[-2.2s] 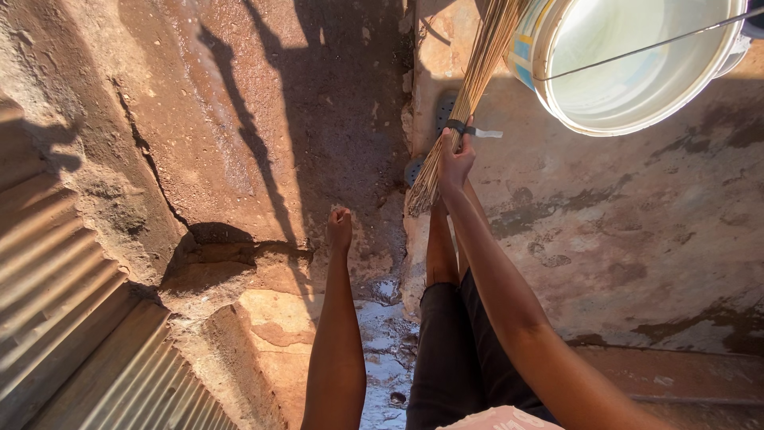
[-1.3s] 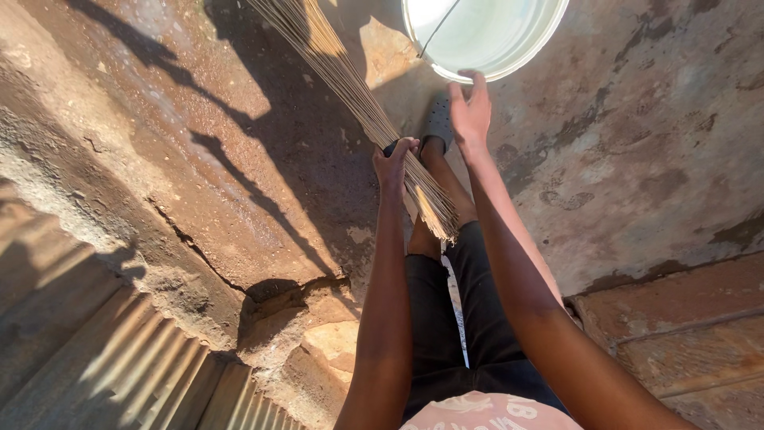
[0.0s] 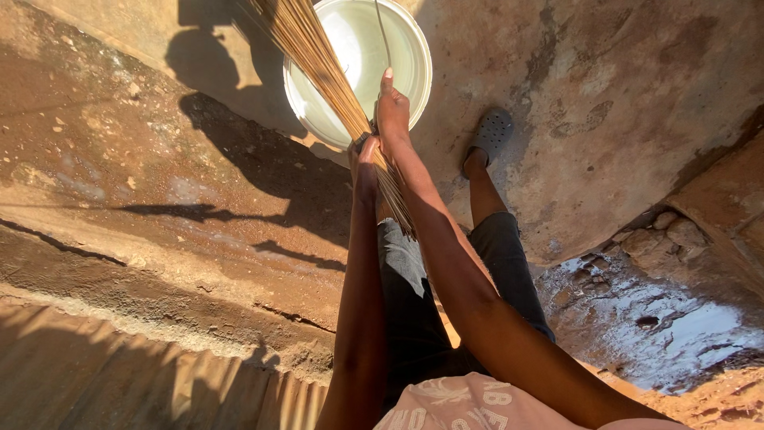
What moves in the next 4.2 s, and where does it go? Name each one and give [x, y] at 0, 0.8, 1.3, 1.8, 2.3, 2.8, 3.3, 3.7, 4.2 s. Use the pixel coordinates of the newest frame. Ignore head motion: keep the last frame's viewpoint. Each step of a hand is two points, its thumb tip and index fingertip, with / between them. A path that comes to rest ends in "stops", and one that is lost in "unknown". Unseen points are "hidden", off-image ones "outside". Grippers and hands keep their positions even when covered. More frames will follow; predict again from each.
straw hand broom: [338, 96] [509, 130] [615, 146] [571, 139] [444, 183] [446, 179] [403, 211] [362, 240] [366, 250]
large white bucket: [358, 72] [541, 149] [639, 132] [627, 144] [606, 198] stops
left hand: [375, 147]/[377, 143] [542, 219]/[535, 209] [621, 203]/[604, 202] [587, 194]/[572, 200] [477, 222]/[494, 224] [438, 244]/[441, 238] [424, 255]/[426, 254] [425, 265]/[428, 266] [412, 275]/[414, 274]
right hand: [390, 72]/[383, 104] [585, 164]/[561, 196] [683, 162]/[650, 190] [646, 162]/[642, 178] [491, 265]/[495, 228] [484, 191]/[474, 176] [435, 221]/[424, 208] [402, 259]/[393, 240] [401, 264]/[392, 244]

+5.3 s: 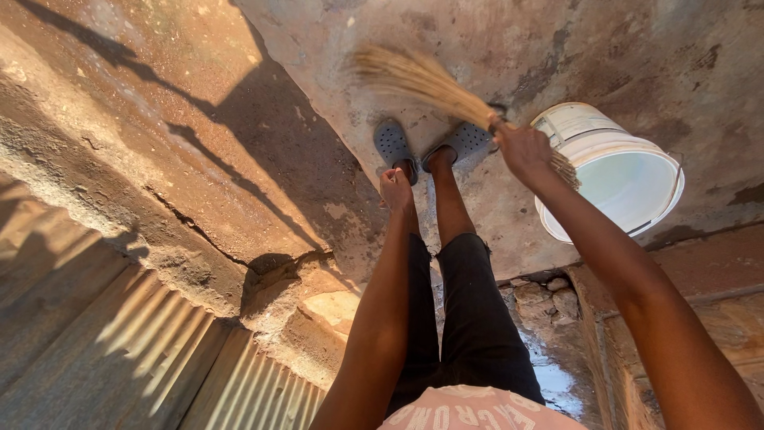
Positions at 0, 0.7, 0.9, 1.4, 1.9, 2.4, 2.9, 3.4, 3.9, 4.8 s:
straw hand broom: [463, 105] [573, 88] [501, 131] [611, 83] [725, 53] [475, 117] [380, 57] [382, 29] [386, 14] [388, 80]
small white tub with red and blue label: outside outside outside outside outside outside outside outside [614, 5] [579, 114]
left hand: [398, 168]/[394, 171] [412, 153]/[408, 157] [415, 151]/[411, 155] [423, 151]/[417, 154] [446, 129]/[440, 132] [497, 130]/[483, 133] [420, 85]/[391, 79] [418, 65]/[407, 65] [423, 58]/[416, 58] [402, 101]/[407, 96]
right hand: [498, 138]/[494, 121] [575, 138]/[588, 106] [538, 175]/[538, 153] [619, 148]/[630, 118] [702, 88]/[738, 63] [511, 185]/[534, 160] outside outside [591, 18]/[593, 17] [415, 104]/[422, 81]

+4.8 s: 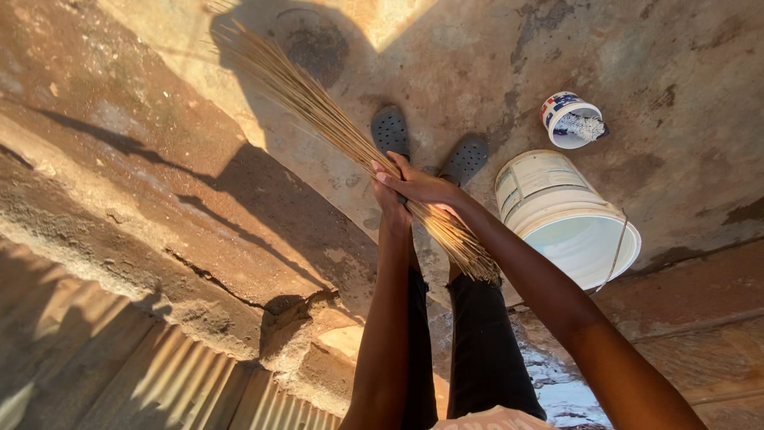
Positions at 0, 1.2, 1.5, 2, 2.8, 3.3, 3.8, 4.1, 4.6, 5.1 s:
straw hand broom: [358, 149] [270, 172] [304, 175] [326, 158] [317, 141] [343, 147] [359, 161] [321, 86] [388, 145] [498, 111]
left hand: [374, 166]/[381, 157] [300, 248]/[317, 237] [302, 248]/[319, 240] [300, 243]/[318, 237] [309, 213]/[321, 215] [313, 186]/[323, 191] [312, 187]/[323, 194] [309, 183]/[317, 187] [362, 163]/[365, 162] [394, 161]/[397, 159]
right hand: [383, 172]/[392, 143] [297, 200]/[287, 175] [321, 204]/[322, 178] [335, 192]/[336, 165] [344, 178]/[350, 153] [363, 180]/[369, 154] [373, 199]/[382, 173] [327, 111]/[333, 85] [418, 174]/[416, 151] [524, 144]/[517, 117]

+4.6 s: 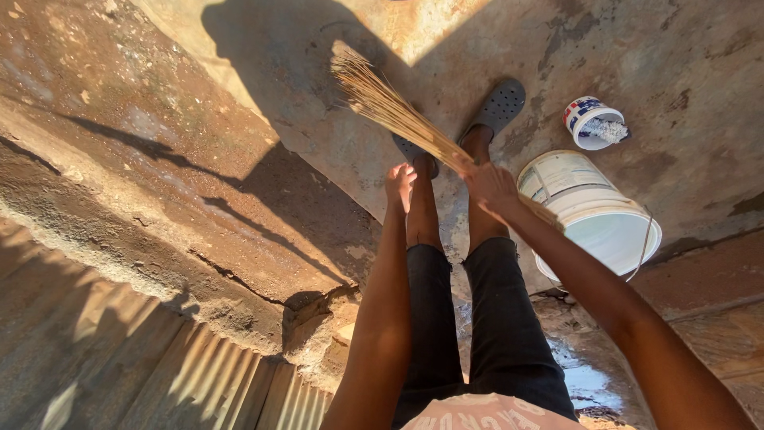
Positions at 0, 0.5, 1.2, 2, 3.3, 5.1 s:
straw hand broom: [436, 143] [555, 110] [533, 115] [578, 142] [280, 85] [259, 66]
dark bucket with wire handle: [430, 14] [430, 14] [430, 14] [430, 14] hidden outside
left hand: [404, 162]/[406, 161] [438, 160]/[438, 158] [449, 152]/[447, 152] [487, 156]/[471, 170] [331, 109]/[332, 115] [311, 80]/[317, 85]
right hand: [466, 172]/[464, 150] [581, 142]/[574, 115] [572, 139]/[559, 115] [595, 169]/[601, 141] unknown

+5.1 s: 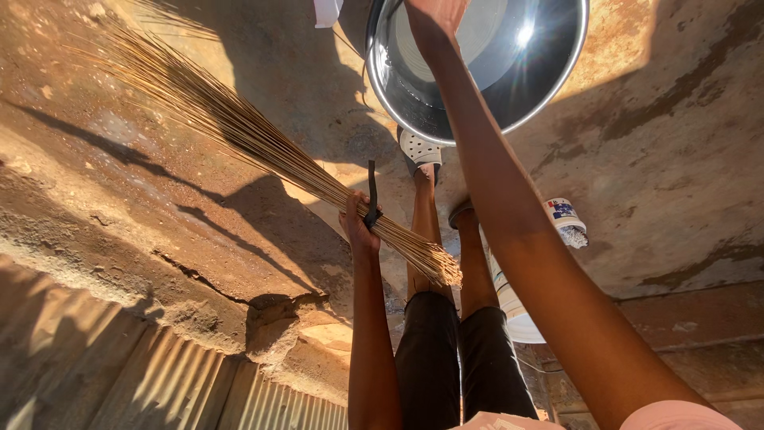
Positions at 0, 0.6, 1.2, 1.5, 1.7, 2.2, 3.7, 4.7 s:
straw hand broom: [304, 173] [342, 161] [371, 162] [465, 164] [536, 198] [584, 257] [416, 209] [290, 191]
dark bucket with wire handle: [477, 54] [482, 96] [540, 128] [627, 167] [661, 181] [672, 224] [609, 246] [609, 246]
left hand: [354, 193]/[357, 195] [387, 200]/[381, 203] [414, 211]/[405, 211] [487, 221]/[478, 223] [541, 247]/[529, 249] [590, 287]/[581, 284] [381, 226]/[388, 226] [335, 247]/[349, 248]
right hand: outside [516, 117]/[501, 145] [560, 130]/[551, 153] [611, 183]/[608, 189] [643, 197]/[644, 205] [652, 231]/[651, 235] [424, 242]/[424, 215] [305, 214]/[305, 188]

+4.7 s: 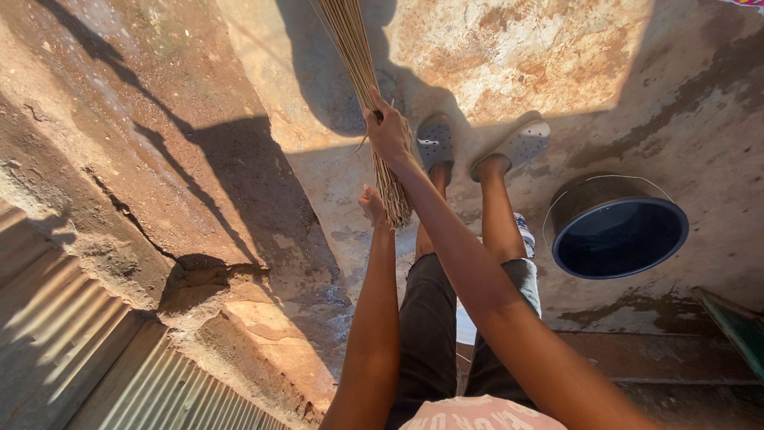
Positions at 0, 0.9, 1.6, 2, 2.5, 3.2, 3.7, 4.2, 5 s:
straw hand broom: [366, 86] [565, 91] [530, 109] [676, 87] outside outside [728, 66] [662, 46] [698, 117]
left hand: [363, 179]/[372, 189] [394, 168]/[395, 176] [422, 162]/[416, 169] [438, 157]/[429, 164] [465, 146]/[452, 153] [505, 142]/[491, 145] [508, 129]/[496, 129] [505, 115]/[493, 116] [481, 112]/[470, 115]
right hand: [374, 114]/[380, 91] [561, 109]/[566, 104] [544, 170]/[548, 152] [674, 113]/[681, 106] [761, 121]/[761, 105] outside [709, 87]/[720, 67] [668, 77]/[671, 61] [670, 159]/[686, 147]

